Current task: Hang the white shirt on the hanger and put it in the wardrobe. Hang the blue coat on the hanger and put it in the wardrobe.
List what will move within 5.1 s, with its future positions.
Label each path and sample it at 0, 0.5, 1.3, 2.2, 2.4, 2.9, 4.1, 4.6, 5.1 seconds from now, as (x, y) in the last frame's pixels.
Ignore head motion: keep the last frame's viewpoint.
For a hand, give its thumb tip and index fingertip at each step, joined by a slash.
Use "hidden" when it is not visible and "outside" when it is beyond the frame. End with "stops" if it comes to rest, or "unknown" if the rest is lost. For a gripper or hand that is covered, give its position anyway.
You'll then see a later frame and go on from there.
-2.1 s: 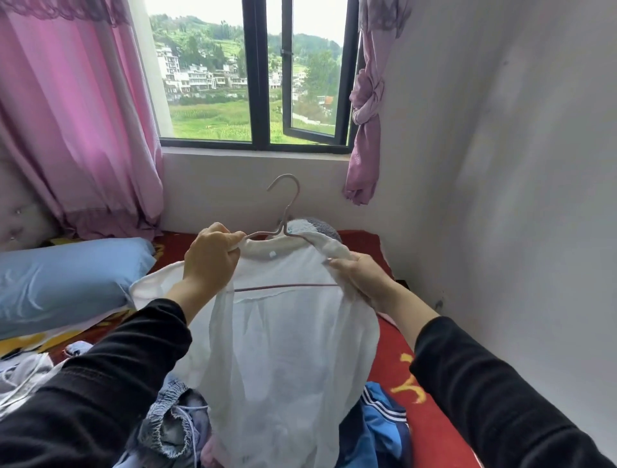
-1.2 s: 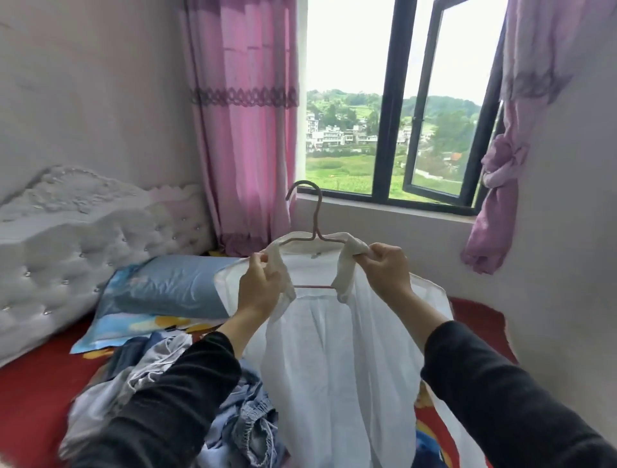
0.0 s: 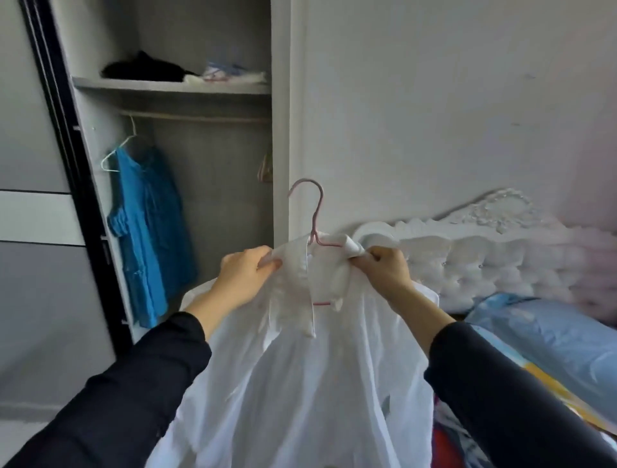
white shirt: (308, 371) (238, 295) (205, 233) (175, 157) (165, 157) (145, 157) (159, 147) stops
pink hanger: (313, 239) (235, 216) (205, 192) (177, 124) (167, 128) (148, 132) (150, 130) hidden hidden
pink hanger: hidden hidden (278, 146) (278, 146) (278, 146) (278, 146) (278, 146) (269, 151) (255, 157)
left hand: (277, 257)/(264, 272) (210, 229)/(209, 237) (200, 202)/(187, 208) (160, 121)/(158, 110) (149, 116)/(151, 110) (145, 110)/(150, 106) (219, 125)/(218, 114) (218, 127)/(216, 113) (220, 133)/(215, 113)
right hand: (352, 257)/(372, 268) (270, 230)/(273, 238) (216, 195)/(219, 199) (182, 128)/(186, 125) (170, 132)/(175, 132) (149, 138)/(152, 141) (259, 143)/(264, 137) (259, 143)/(263, 138) (244, 143)/(242, 146)

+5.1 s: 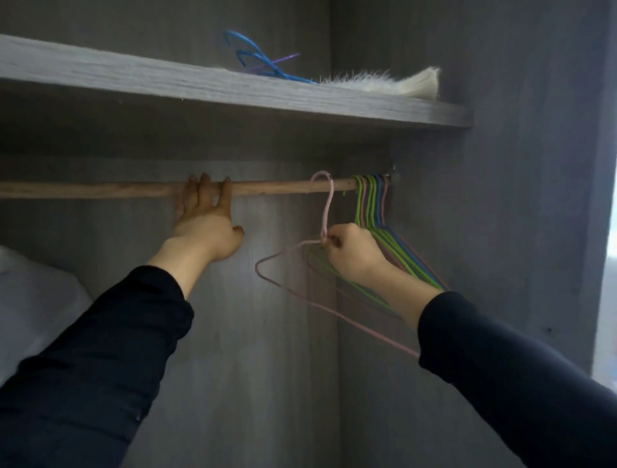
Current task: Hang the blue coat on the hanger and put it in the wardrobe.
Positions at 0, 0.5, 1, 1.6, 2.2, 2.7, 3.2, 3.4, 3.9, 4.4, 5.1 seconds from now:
pink hanger: (326, 265) (472, 415) hidden hidden hidden hidden hidden hidden hidden hidden hidden
left hand: (242, 222)/(224, 173) (376, 360)/(369, 327) outside unknown
right hand: (326, 240)/(326, 250) (471, 366)/(509, 426) unknown

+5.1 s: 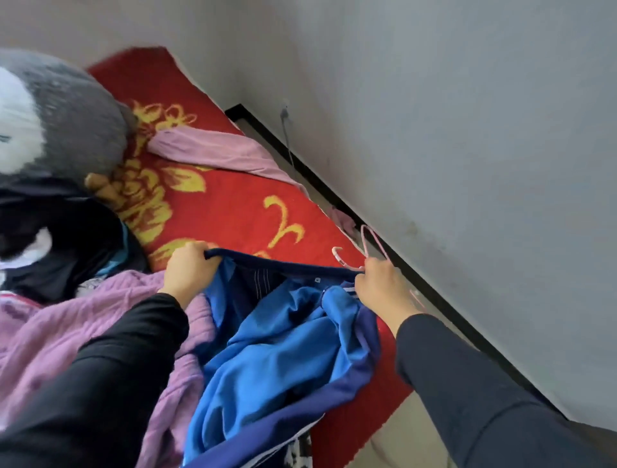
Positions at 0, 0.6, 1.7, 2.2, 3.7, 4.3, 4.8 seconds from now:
pink hanger: (374, 253) outside (203, 254) (114, 293) (52, 381) (28, 394) (8, 261)
blue coat with white stripes: (284, 352) outside (100, 372) (59, 416) (77, 411) (95, 397) (94, 366)
right hand: (368, 273)/(368, 270) outside (180, 225)/(167, 252) (99, 260)/(99, 276) (42, 362)/(23, 361) (197, 258)/(187, 245) (297, 223)/(277, 222)

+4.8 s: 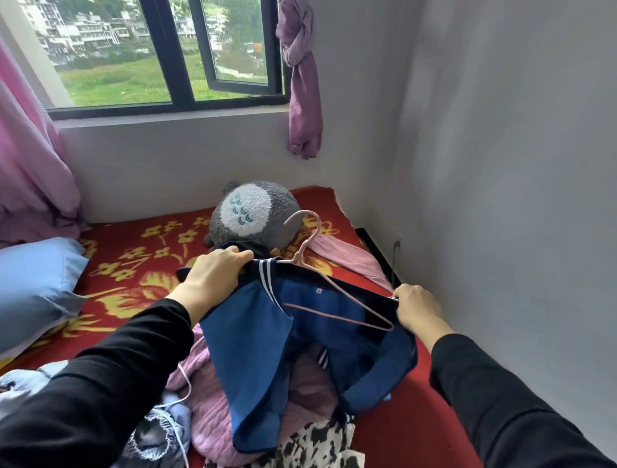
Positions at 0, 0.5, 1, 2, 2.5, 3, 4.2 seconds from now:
pink hanger: (304, 275) (318, 255) (288, 174) hidden hidden hidden hidden
blue coat with white stripes: (289, 338) (304, 348) (291, 305) outside hidden hidden hidden
left hand: (238, 263)/(247, 258) (272, 275)/(276, 270) (213, 203)/(224, 195) unknown
right hand: (410, 306)/(397, 303) (347, 291)/(350, 293) (331, 202)/(329, 182) outside unknown

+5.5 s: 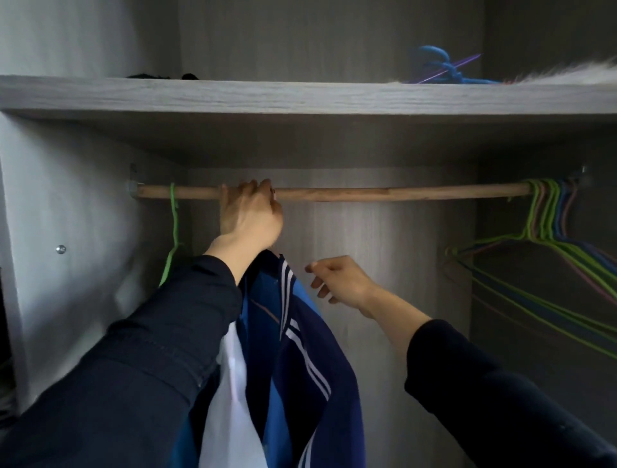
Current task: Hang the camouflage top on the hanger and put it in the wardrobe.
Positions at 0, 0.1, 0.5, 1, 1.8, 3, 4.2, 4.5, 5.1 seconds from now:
pink hanger: (265, 309) (266, 296) (271, 245) (271, 245) (271, 245) hidden hidden hidden hidden
blue coat with white stripes: (294, 376) (274, 297) (274, 297) (274, 297) (274, 297) hidden hidden hidden hidden
green hanger: (528, 251) (528, 251) (528, 251) (520, 255) (509, 325) hidden hidden hidden hidden
left hand: (268, 197)/(269, 181) (301, 201)/(296, 172) (390, 206)/(392, 177) (399, 215)/(399, 183) (429, 257)/(422, 217) unknown
right hand: (313, 261)/(307, 274) (343, 258)/(341, 273) (491, 249)/(496, 249) (540, 242)/(542, 237) (528, 313)/(522, 319) unknown

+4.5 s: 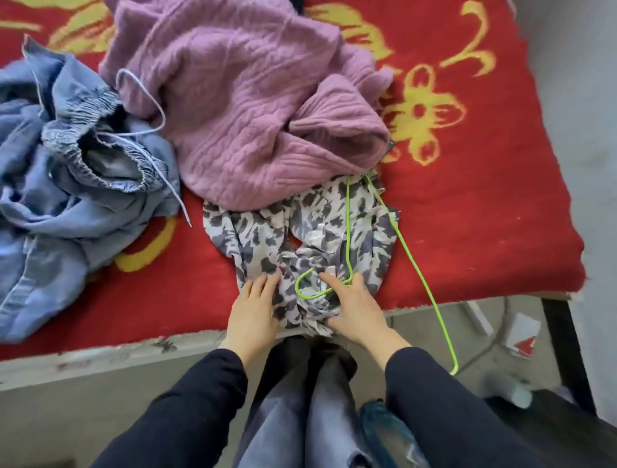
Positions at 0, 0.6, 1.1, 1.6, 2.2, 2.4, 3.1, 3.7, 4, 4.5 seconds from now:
green hanger: (376, 270) (401, 258) hidden hidden hidden hidden hidden hidden hidden hidden
camouflage top: (304, 246) (312, 263) (406, 205) hidden outside outside hidden outside hidden hidden
left hand: (272, 314)/(274, 273) (325, 275)/(346, 258) unknown
right hand: (335, 316)/(319, 272) (398, 296)/(395, 293) unknown

